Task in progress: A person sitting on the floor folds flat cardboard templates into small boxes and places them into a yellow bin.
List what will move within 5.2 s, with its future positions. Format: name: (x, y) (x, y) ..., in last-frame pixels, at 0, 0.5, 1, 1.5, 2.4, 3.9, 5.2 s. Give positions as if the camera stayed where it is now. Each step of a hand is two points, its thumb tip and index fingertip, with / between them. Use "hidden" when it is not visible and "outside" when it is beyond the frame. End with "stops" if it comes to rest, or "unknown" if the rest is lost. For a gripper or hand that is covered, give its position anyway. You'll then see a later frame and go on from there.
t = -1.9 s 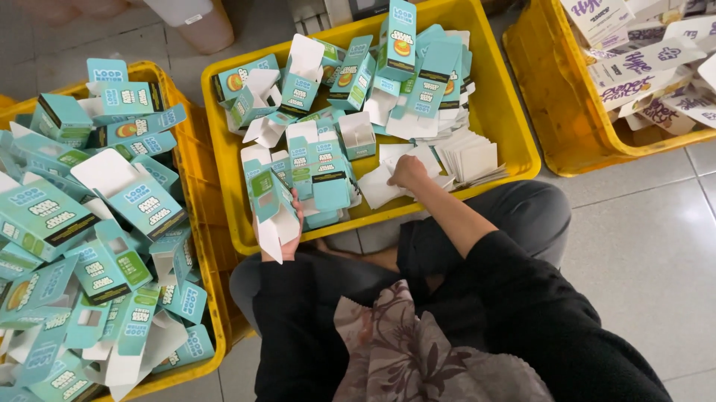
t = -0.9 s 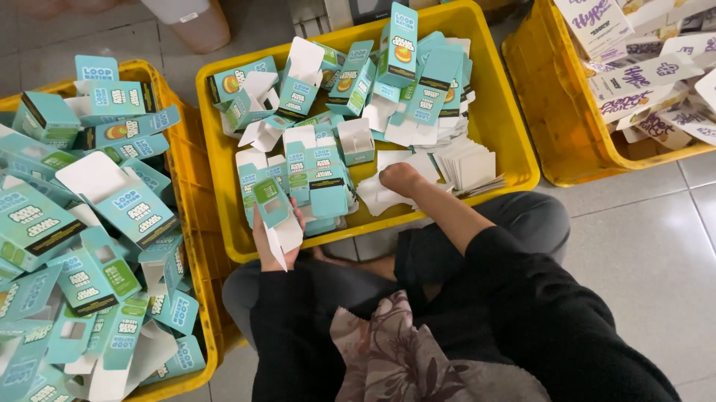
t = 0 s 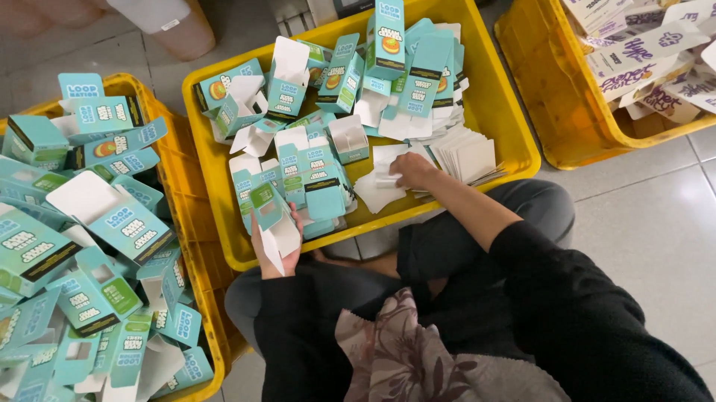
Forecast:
teal cardboard box: (274, 221) (293, 204) (334, 190) (344, 193) (403, 215) hidden hidden
white cardboard insert: (388, 164) (403, 135) (346, 200) hidden hidden hidden hidden
teal cardboard box: (421, 83) (421, 83) (421, 83) (421, 83) (421, 83) (445, 79) (403, 233)
left hand: (248, 211)/(281, 203) (283, 199)/(307, 192) (313, 191)/(333, 188) (318, 177)/(339, 180) (341, 258)/(373, 250) (351, 257)/(375, 237) (404, 233)/(361, 183)
right hand: (397, 184)/(393, 171) (399, 151)/(407, 129) (359, 204)/(340, 200) (366, 195)/(359, 197) (424, 217)/(428, 209) (478, 120)/(479, 119) (410, 212)/(398, 174)

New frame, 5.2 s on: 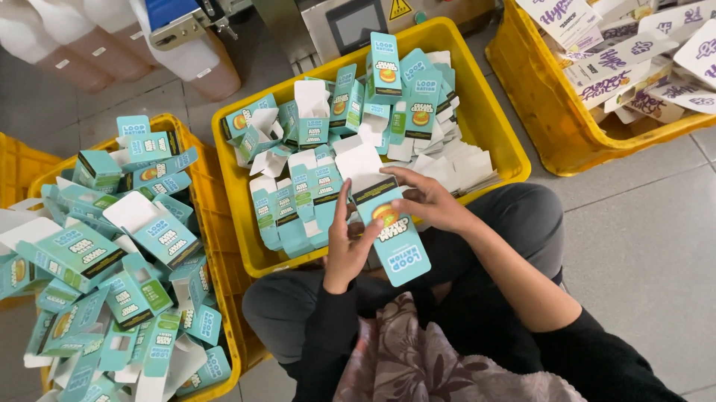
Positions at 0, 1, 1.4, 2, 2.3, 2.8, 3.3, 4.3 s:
teal cardboard box: (386, 221) (388, 232) (388, 229) (384, 229) (347, 218) (270, 221) (273, 222) (365, 218)
white cardboard insert: hidden hidden hidden hidden hidden (392, 174) (391, 179) (389, 207)
left hand: (382, 218)/(347, 177) (410, 250)/(356, 197) (411, 252)/(356, 198) (405, 250)/(350, 191) (380, 224)/(312, 187) (263, 221)/(284, 202) (264, 220)/(282, 201) (339, 215)/(363, 211)
right hand: (393, 203)/(382, 170) (397, 205)/(396, 203) (392, 201)/(384, 191) (381, 208)/(365, 196) (381, 178)/(366, 138) (397, 202)/(381, 177) (395, 190)/(398, 177) (379, 195)/(378, 191)

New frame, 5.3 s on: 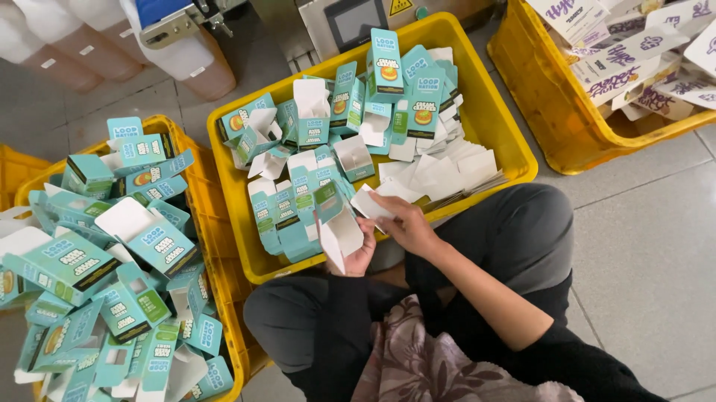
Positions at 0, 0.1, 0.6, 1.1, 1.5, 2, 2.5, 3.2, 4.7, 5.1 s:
teal cardboard box: (337, 223) (339, 216) (350, 206) (360, 201) (358, 207) (357, 211) (362, 188) (261, 164) stops
teal cardboard box: (417, 108) (417, 108) (417, 108) (417, 108) (417, 108) (417, 108) (417, 108) (417, 108) (390, 212) (394, 194)
left hand: (323, 215)/(338, 210) (315, 204)/(345, 204) (332, 195)/(354, 191) (334, 195)/(362, 191) (333, 194)/(362, 195) (333, 192)/(361, 196) (340, 208)/(368, 215) (397, 265)/(413, 266) (376, 194)/(409, 190) (386, 185)/(382, 180)
right hand: (379, 219)/(370, 192) (391, 206)/(394, 168) (396, 194)/(369, 212) (369, 216)/(370, 224) (376, 214)/(376, 218) (383, 220)/(348, 201) (384, 202)/(380, 199) (385, 75)/(381, 67) (417, 191)/(431, 163) (437, 196)/(413, 182)

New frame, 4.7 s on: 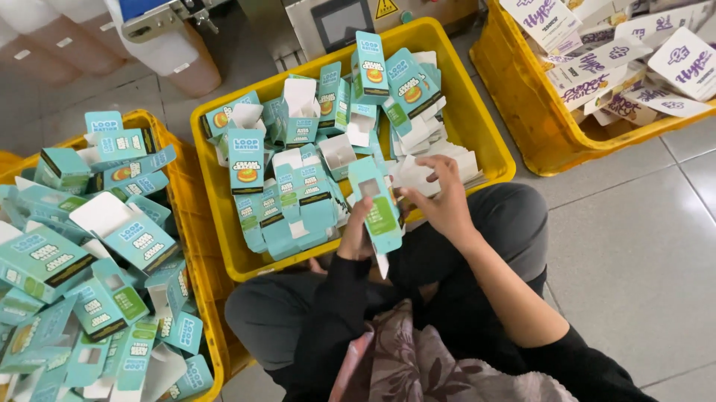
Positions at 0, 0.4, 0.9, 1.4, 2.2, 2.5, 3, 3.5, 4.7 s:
teal cardboard box: (376, 208) (380, 191) (400, 198) (400, 225) (399, 228) (401, 229) (400, 230) (393, 227) (303, 221)
left hand: (363, 188)/(395, 186) (372, 181)/(369, 176) (413, 229)/(356, 170) (419, 241)/(380, 191) (421, 247)/(367, 188) (421, 249)/(368, 190) (418, 250)/(364, 189) (417, 249)/(358, 187) (284, 211)/(311, 207)
right hand: (402, 187)/(416, 160) (421, 191)/(399, 176) (405, 202)/(407, 187) (413, 209)/(409, 188) (407, 197)/(409, 195) (405, 195)/(397, 187) (394, 213)/(393, 190) (385, 214)/(392, 196) (380, 194)/(360, 187)

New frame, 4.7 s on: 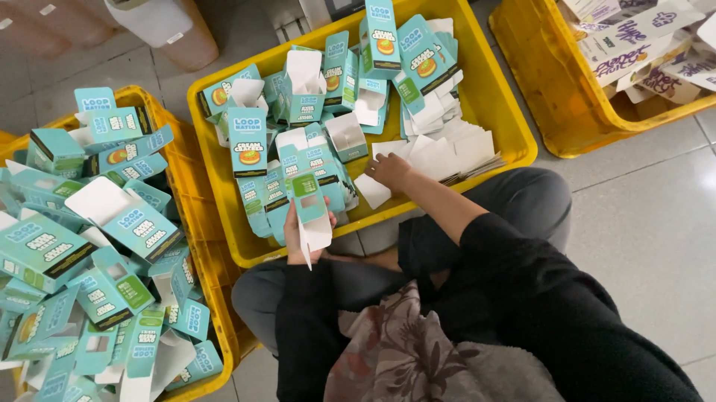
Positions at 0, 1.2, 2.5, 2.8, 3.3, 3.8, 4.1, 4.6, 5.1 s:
teal cardboard box: (309, 208) (341, 216) (324, 210) (314, 210) (320, 208) (331, 204) (332, 202) (332, 207) (348, 187)
white cardboard insert: (387, 154) (384, 165) (381, 163) (380, 166) (384, 160) (380, 163) (336, 204) hidden hidden
left hand: (289, 198)/(317, 194) (317, 201)/(378, 185) (312, 200)/(349, 179) (299, 201)/(331, 180) (300, 201)/(329, 183) (307, 197)/(333, 190) (315, 201)/(334, 194) (317, 197)/(335, 194) (319, 179)/(347, 179)
right hand: (387, 177)/(367, 171) (395, 174)/(378, 148) (389, 176)/(378, 148) (389, 178)/(375, 156) (385, 170)/(375, 167) (392, 171)/(368, 147) (339, 212)/(340, 211) (345, 221)/(328, 214) (347, 195)/(347, 204)

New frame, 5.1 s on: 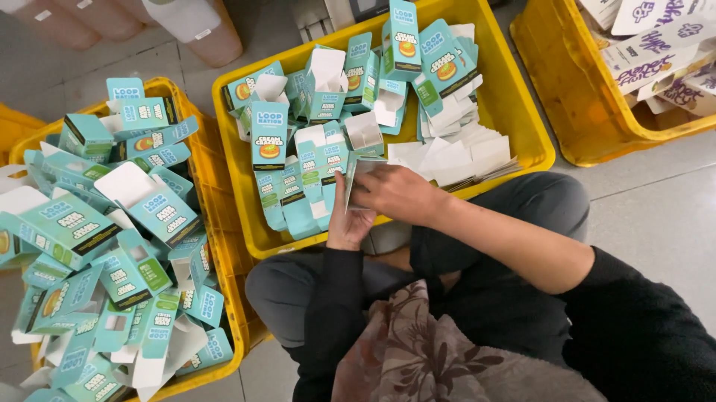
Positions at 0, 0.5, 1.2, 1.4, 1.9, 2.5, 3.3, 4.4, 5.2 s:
teal cardboard box: (268, 135) (268, 135) (268, 135) (268, 135) (268, 135) (273, 128) (251, 146) (263, 123) (263, 123)
teal cardboard box: (362, 182) (362, 192) (444, 147) (353, 91) (295, 110) stops
open teal cardboard box: (364, 133) (364, 133) (364, 133) (364, 133) (364, 133) (364, 133) (364, 133) (317, 32) (340, 83)
left hand: (334, 172)/(362, 175) (344, 182)/(361, 185) (408, 242)/(413, 241) (406, 241)/(417, 242) (327, 185)/(289, 177) (271, 156)/(244, 134) (253, 168)/(224, 160) (251, 153)/(217, 153) (255, 163)/(237, 159)
right hand: (363, 188)/(363, 196) (369, 215)/(361, 201) (449, 144)/(450, 131) (353, 92)/(352, 74) (414, 149)/(409, 139) (406, 175)/(403, 168) (372, 170)/(360, 156) (326, 72)/(321, 45) (438, 152)/(436, 137)

